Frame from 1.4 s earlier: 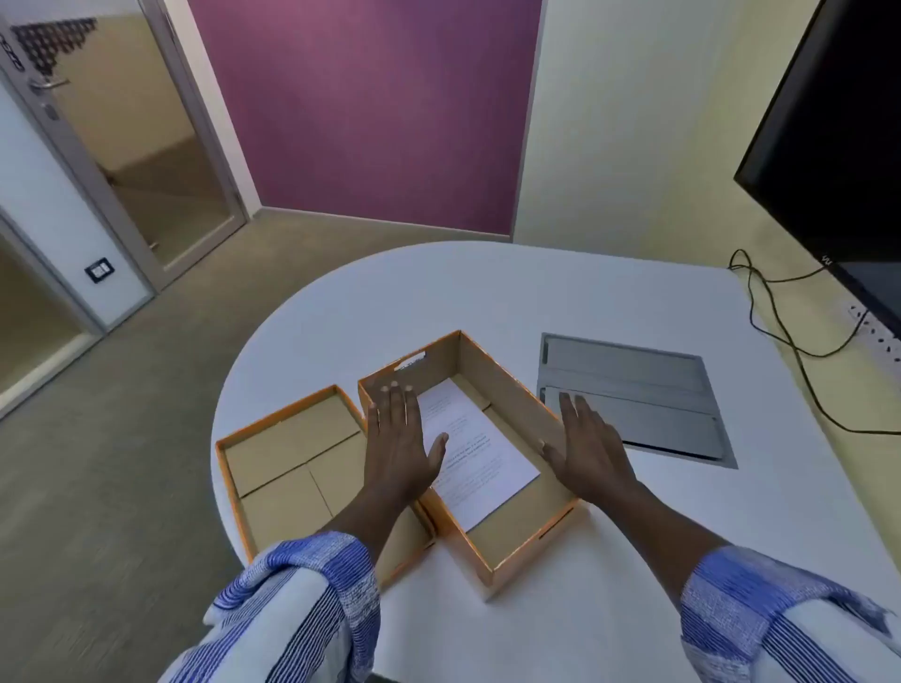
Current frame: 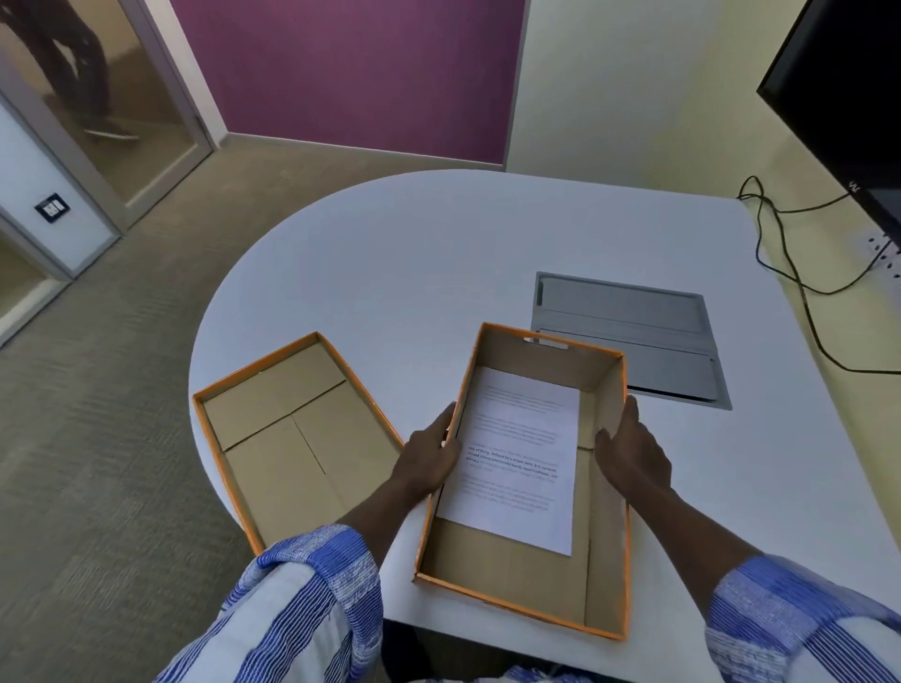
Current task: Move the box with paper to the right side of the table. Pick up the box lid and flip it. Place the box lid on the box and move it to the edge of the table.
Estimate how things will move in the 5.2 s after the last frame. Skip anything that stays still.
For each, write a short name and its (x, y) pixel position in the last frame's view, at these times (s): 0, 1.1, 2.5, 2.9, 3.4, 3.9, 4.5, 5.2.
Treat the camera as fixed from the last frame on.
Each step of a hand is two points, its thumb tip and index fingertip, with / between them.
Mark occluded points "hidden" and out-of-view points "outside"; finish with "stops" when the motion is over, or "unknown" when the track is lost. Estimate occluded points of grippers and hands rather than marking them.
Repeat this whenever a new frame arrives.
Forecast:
orange cardboard box with paper: (532, 476) (487, 449) stops
glossy orange box lid: (298, 444) (290, 458) (288, 372) (337, 369) (503, 389) (564, 440) (547, 467) (545, 486)
left hand: (453, 437)/(456, 400) (280, 480)/(250, 471) (275, 388)/(311, 407) (317, 409)/(354, 425) (414, 389)/(420, 415) (486, 394)/(454, 414) (485, 446)/(440, 436) (508, 566)/(455, 465)
right hand: (602, 432)/(634, 401) (347, 443)/(364, 389) (282, 358)/(298, 359) (343, 332)/(348, 340) (568, 351)/(569, 344) (616, 437)/(628, 438) (595, 480)/(622, 468) (565, 577)/(643, 492)

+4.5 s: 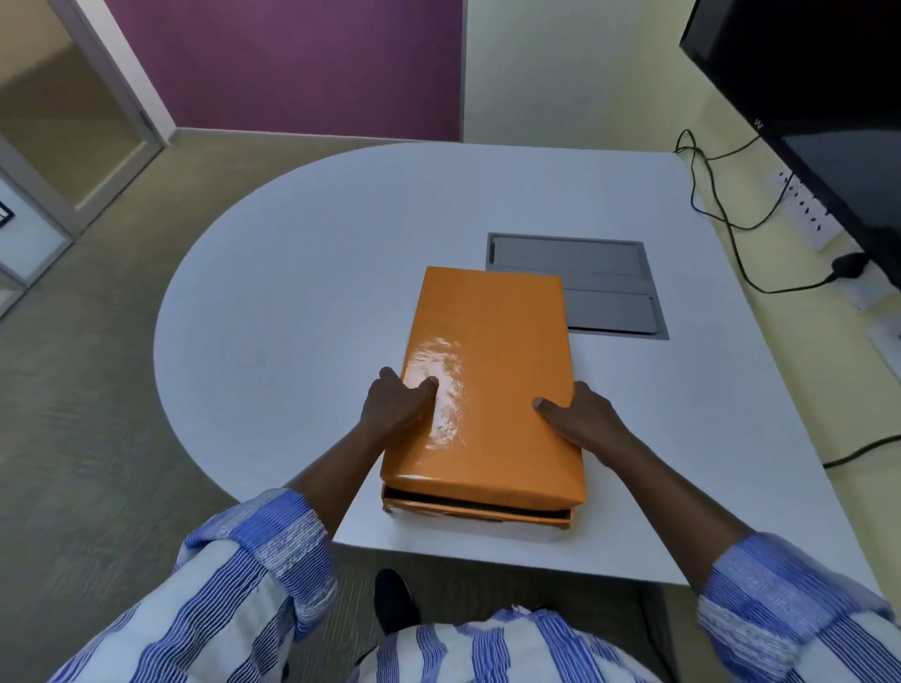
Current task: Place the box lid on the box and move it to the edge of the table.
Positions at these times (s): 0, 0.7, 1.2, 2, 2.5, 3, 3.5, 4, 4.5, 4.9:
orange cardboard box with paper: (479, 510) (479, 510) hidden hidden hidden hidden hidden (574, 421) (690, 444) (738, 444)
glossy orange box lid: (487, 386) (485, 399) (487, 398) (485, 404) (487, 403) (487, 401) (509, 413) (655, 420) (737, 438) (761, 435)
left hand: (435, 378)/(396, 378) (457, 474)/(410, 400) (455, 497)/(393, 396) (477, 331)/(437, 291) (474, 333)/(438, 293) (404, 345)/(436, 358) (442, 343)/(466, 362) (576, 353)/(591, 374) (665, 376)/(672, 393) (674, 376)/(682, 389)
right hand: (533, 395)/(561, 388) (509, 478)/(579, 404) (510, 496)/(575, 407) (501, 327)/(539, 295) (503, 330)/(540, 298) (561, 348)/(548, 377) (589, 348)/(580, 384) (748, 353)/(735, 400) (828, 379)/(818, 411) (736, 395)/(765, 367)

